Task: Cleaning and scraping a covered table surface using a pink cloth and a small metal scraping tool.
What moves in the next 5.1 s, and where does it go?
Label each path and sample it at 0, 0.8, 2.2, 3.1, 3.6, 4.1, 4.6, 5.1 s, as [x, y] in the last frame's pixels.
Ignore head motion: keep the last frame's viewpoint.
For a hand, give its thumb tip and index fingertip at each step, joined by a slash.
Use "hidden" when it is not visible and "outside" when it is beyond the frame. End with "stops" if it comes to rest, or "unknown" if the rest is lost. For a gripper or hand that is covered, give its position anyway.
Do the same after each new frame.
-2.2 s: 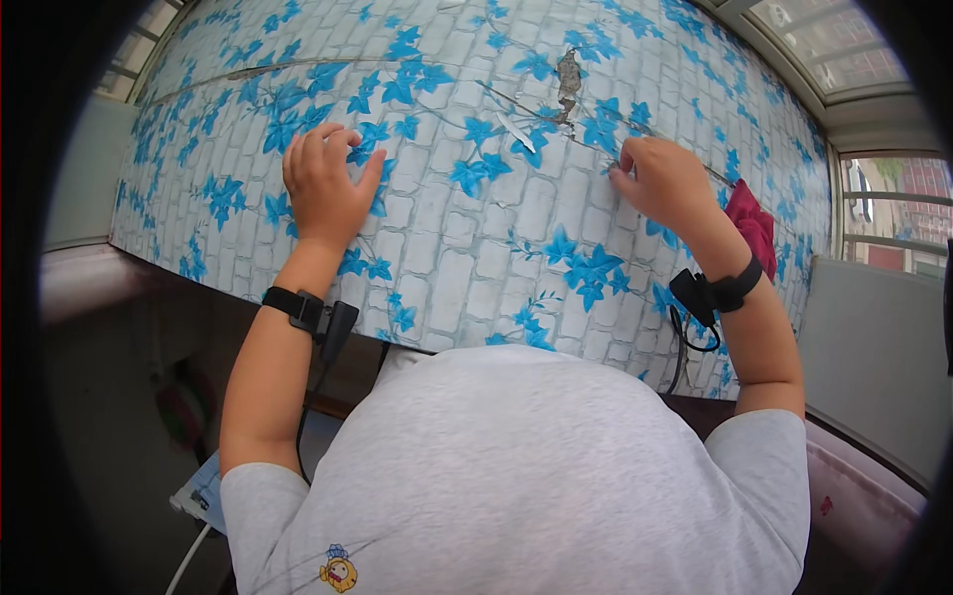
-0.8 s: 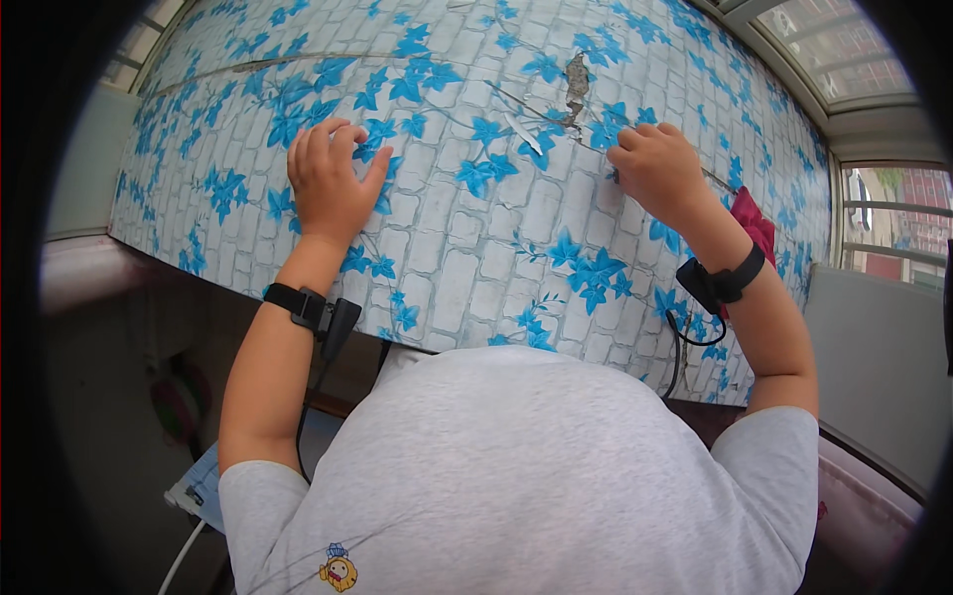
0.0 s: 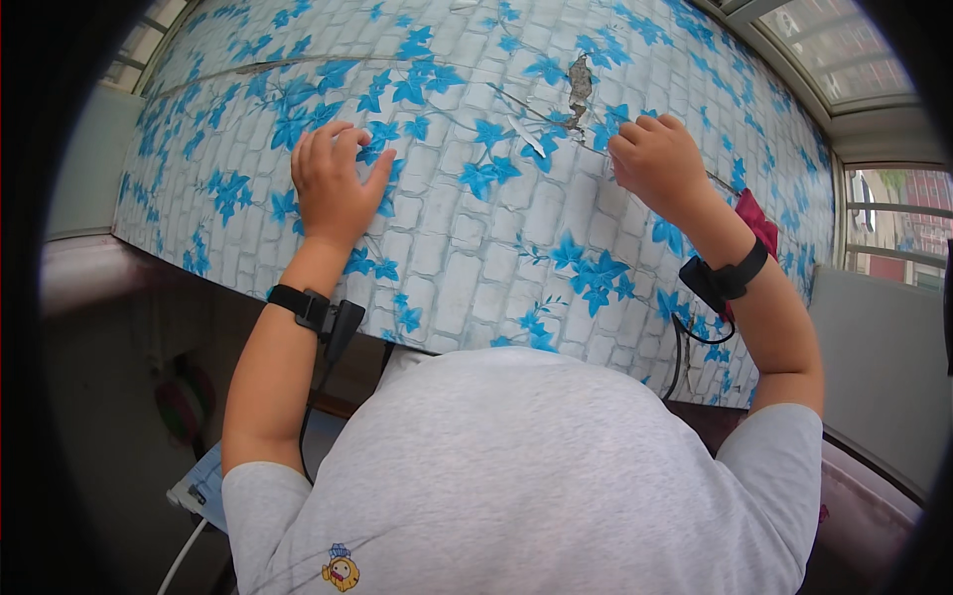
left hand: [384, 152]/[364, 142] [403, 154]/[377, 136] [402, 153]/[379, 137] [403, 152]/[381, 136] [403, 150]/[381, 137] [404, 151]/[381, 138] [403, 150]/[380, 128] [403, 151]/[380, 129]
right hand: [623, 161]/[619, 156] [637, 146]/[641, 146] [650, 144]/[643, 147] [622, 183]/[630, 174] [626, 181]/[632, 169] [626, 177]/[636, 169] [621, 166]/[631, 167] [632, 172]/[636, 166]

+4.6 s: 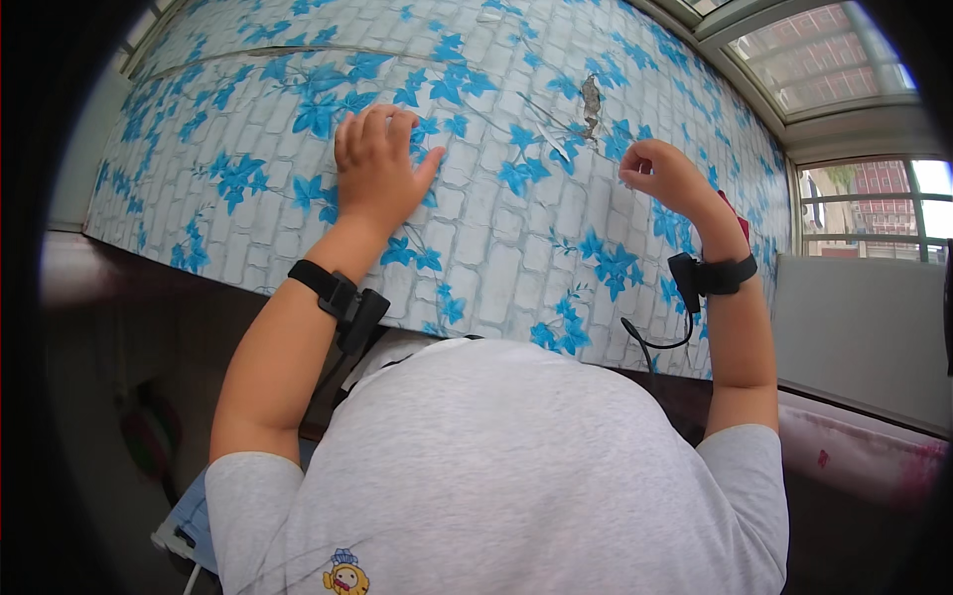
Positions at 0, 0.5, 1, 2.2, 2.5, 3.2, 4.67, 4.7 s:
small metal scraping tool: [643, 168] [646, 175] [686, 168] [663, 158] [655, 156] [654, 155] [674, 165] [675, 165]
right hand: [625, 173]/[631, 175] [632, 178]/[634, 174] [689, 167]/[687, 162] [666, 177]/[664, 159] [666, 175]/[666, 159] [667, 167]/[666, 160] [684, 164]/[688, 163] [686, 163]/[690, 163]

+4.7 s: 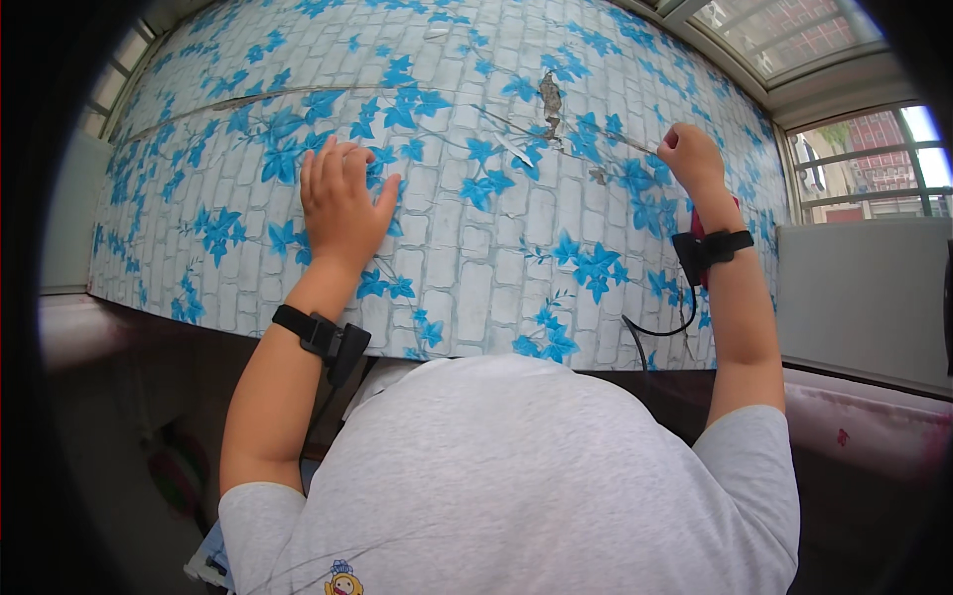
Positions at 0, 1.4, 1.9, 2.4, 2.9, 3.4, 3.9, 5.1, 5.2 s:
small metal scraping tool: [654, 150] [623, 138] [639, 141] [648, 147] [652, 152] [649, 150] [630, 143] [658, 155] [664, 157]
right hand: [664, 146]/[669, 145] [640, 142]/[635, 141] [648, 136]/[649, 134] [662, 151]/[649, 147] [670, 155]/[661, 153] [663, 155]/[660, 154] [651, 151]/[646, 149] [659, 157]/[662, 157] [665, 155]/[668, 156]

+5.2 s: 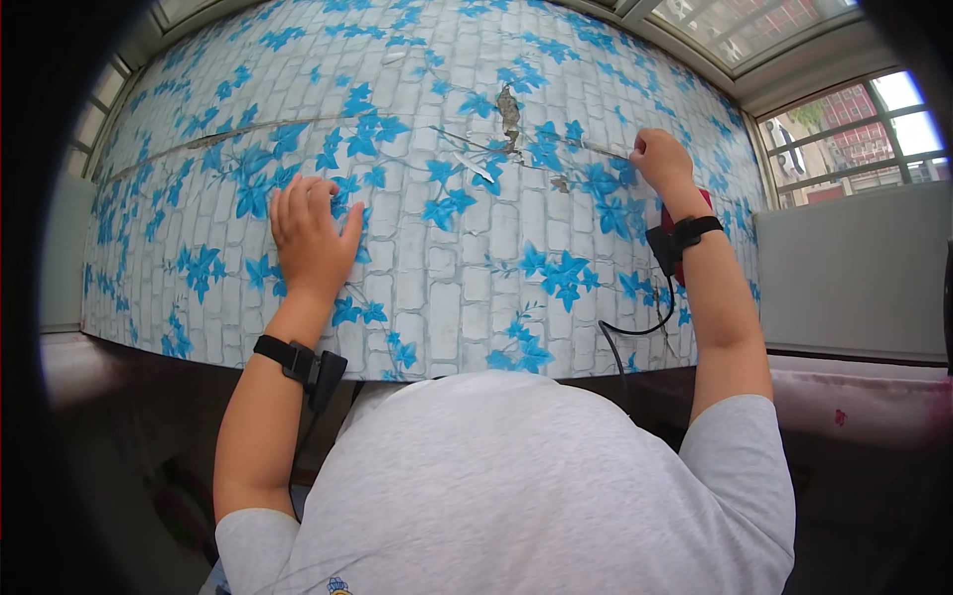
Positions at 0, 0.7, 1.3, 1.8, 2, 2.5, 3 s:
small metal scraping tool: [628, 158] [617, 155] [623, 157] [607, 153] [606, 153] [600, 148] hidden
right hand: [629, 156]/[632, 156] [633, 156]/[627, 159] [648, 155]/[649, 156] [623, 158]/[616, 156] [619, 157]/[616, 157] [622, 148]/[623, 145] [661, 159]/[669, 155]

